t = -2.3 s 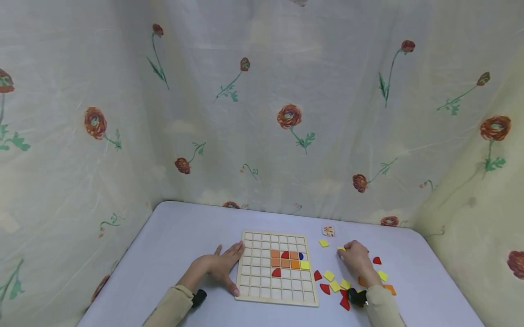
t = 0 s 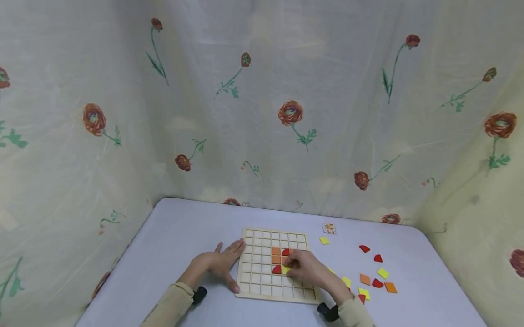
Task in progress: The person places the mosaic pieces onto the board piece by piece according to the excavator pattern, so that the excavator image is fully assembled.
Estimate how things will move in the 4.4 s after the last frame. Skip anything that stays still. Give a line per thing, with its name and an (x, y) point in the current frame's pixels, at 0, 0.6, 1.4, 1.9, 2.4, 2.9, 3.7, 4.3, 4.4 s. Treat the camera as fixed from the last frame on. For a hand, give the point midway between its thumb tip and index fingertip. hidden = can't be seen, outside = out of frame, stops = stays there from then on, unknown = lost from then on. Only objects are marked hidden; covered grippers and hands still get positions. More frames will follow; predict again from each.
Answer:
yellow square tile: (325, 241) (324, 240) (314, 249) (300, 273) (296, 271) stops
right hand: (289, 261) (326, 237) (317, 245) (302, 267) (299, 265) (321, 262) stops

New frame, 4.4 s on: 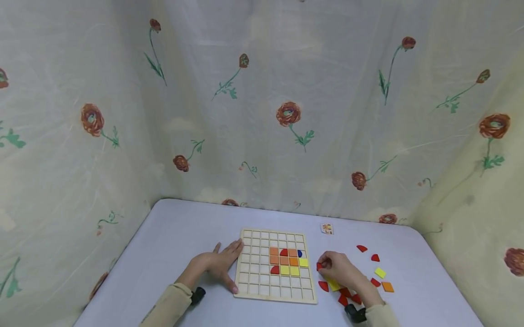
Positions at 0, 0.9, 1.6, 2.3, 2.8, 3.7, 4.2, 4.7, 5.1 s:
red quarter-circle tile: (319, 266) (304, 271) stops
red quarter-circle tile: (323, 285) (323, 285) (322, 284) (322, 264) (321, 266) (313, 271) (304, 282) stops
right hand: (319, 261) (305, 265) (322, 271) (321, 260) (322, 261) (311, 265) (305, 275) stops

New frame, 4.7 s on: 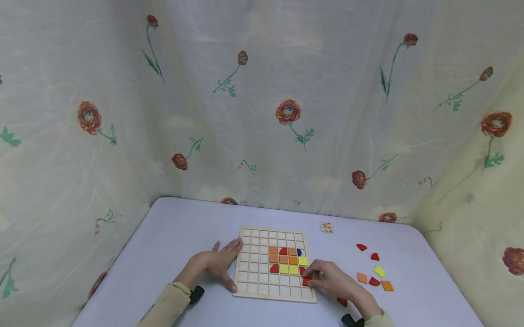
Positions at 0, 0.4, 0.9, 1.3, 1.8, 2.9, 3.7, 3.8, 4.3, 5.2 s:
yellow square tile: (380, 271) (380, 271) (380, 271) (380, 271) (380, 270) (299, 275) (294, 280) stops
right hand: (306, 272) (306, 273) (325, 266) (364, 259) (376, 263) (301, 268) (295, 272) (295, 273) (300, 269) (339, 275)

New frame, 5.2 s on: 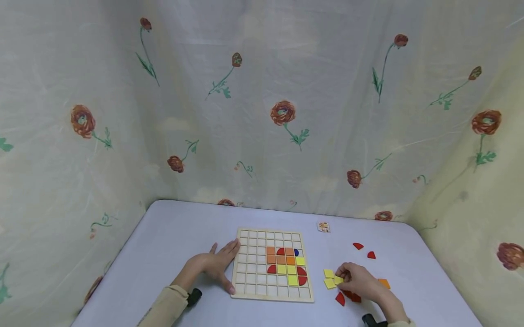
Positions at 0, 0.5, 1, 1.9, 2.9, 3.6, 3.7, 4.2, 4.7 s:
yellow square tile: (338, 280) (330, 271) (288, 279) (282, 280) stops
red quarter-circle tile: (341, 299) (341, 299) hidden hidden (339, 296) (331, 289) stops
right hand: (336, 274) (329, 267) (290, 273) (285, 273) (336, 287) (330, 281) stops

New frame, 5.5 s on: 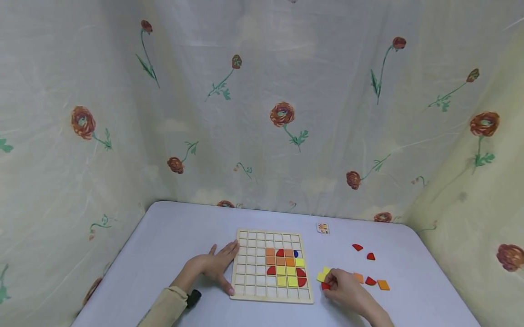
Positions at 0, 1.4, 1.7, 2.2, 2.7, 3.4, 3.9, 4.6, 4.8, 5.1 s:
red quarter-circle tile: (325, 286) (272, 278) stops
right hand: (324, 280) (274, 273) (274, 272) (284, 276) (284, 274) (288, 275) (289, 274) (318, 258) (341, 262) (363, 274)

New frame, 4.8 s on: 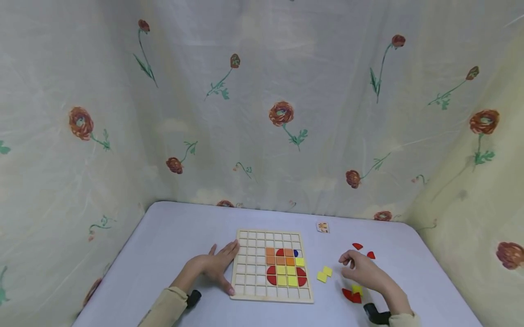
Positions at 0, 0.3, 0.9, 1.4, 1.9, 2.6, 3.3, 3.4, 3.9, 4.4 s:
red quarter-circle tile: (370, 280) (370, 280) (371, 277) (370, 281) (368, 278) (310, 254) (272, 243) stops
right hand: (341, 261) (363, 272) (366, 272) (367, 269) (366, 271) (312, 249) (276, 238) (275, 239) (274, 238) (292, 245)

